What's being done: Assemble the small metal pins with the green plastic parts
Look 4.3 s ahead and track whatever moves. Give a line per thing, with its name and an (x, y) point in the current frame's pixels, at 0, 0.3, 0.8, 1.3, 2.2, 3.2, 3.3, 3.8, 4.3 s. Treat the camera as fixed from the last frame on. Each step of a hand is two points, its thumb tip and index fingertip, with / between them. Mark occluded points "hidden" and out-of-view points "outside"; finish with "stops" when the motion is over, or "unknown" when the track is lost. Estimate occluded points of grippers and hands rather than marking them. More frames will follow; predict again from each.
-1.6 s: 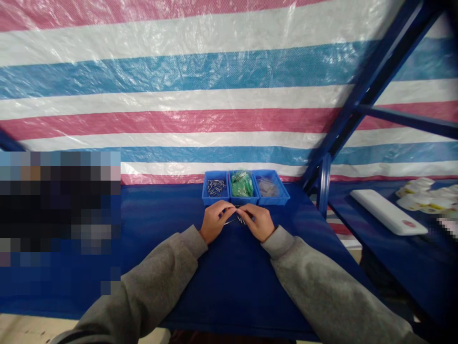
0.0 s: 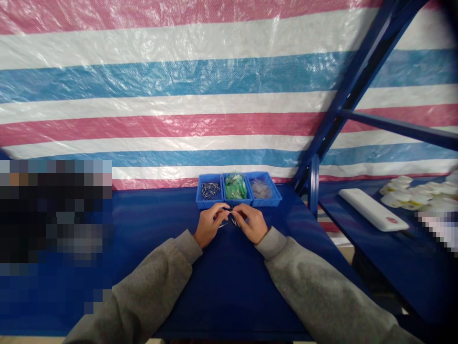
left hand: (228, 213)/(230, 210) (228, 212)/(227, 222) (229, 214)/(229, 215) (228, 212)/(229, 216) (227, 212)/(228, 215) (227, 212)/(227, 220) (227, 213)/(227, 218) (227, 212)/(225, 222) (225, 212)/(224, 217)

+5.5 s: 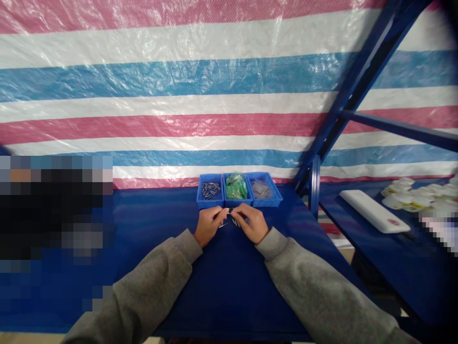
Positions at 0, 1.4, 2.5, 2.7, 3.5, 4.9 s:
small metal pin: (230, 210) (228, 210) (231, 211) (220, 193) hidden hidden
small metal pin: (223, 225) (223, 225) (223, 225) (223, 225) hidden (227, 208)
left hand: (227, 211)/(226, 220) (227, 211)/(229, 208) (227, 212)/(230, 212) (217, 199)/(219, 196) (224, 223)/(224, 221) (225, 208)/(227, 211)

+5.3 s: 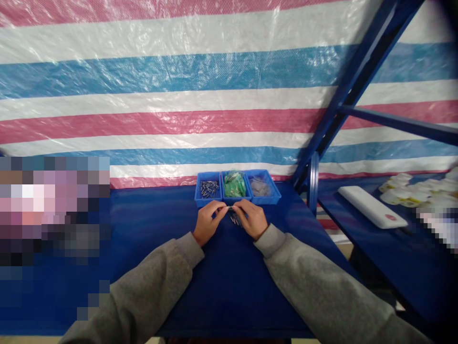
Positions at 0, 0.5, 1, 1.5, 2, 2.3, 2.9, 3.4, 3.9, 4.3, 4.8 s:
left hand: (227, 211)/(228, 212) (225, 210)/(226, 210) (222, 207)/(222, 216) (226, 211)/(228, 209) (223, 208)/(225, 207) (225, 209)/(226, 208) (227, 212)/(229, 209) (228, 211)/(229, 213) (226, 209)/(224, 221) (225, 209)/(226, 216) (225, 209)/(226, 216)

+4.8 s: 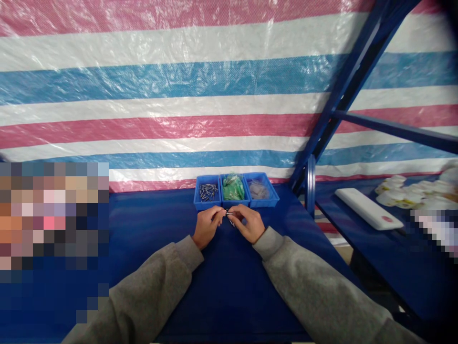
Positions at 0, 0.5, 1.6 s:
right hand: (231, 216)/(229, 214) (235, 210)/(237, 221) (235, 210)/(234, 218)

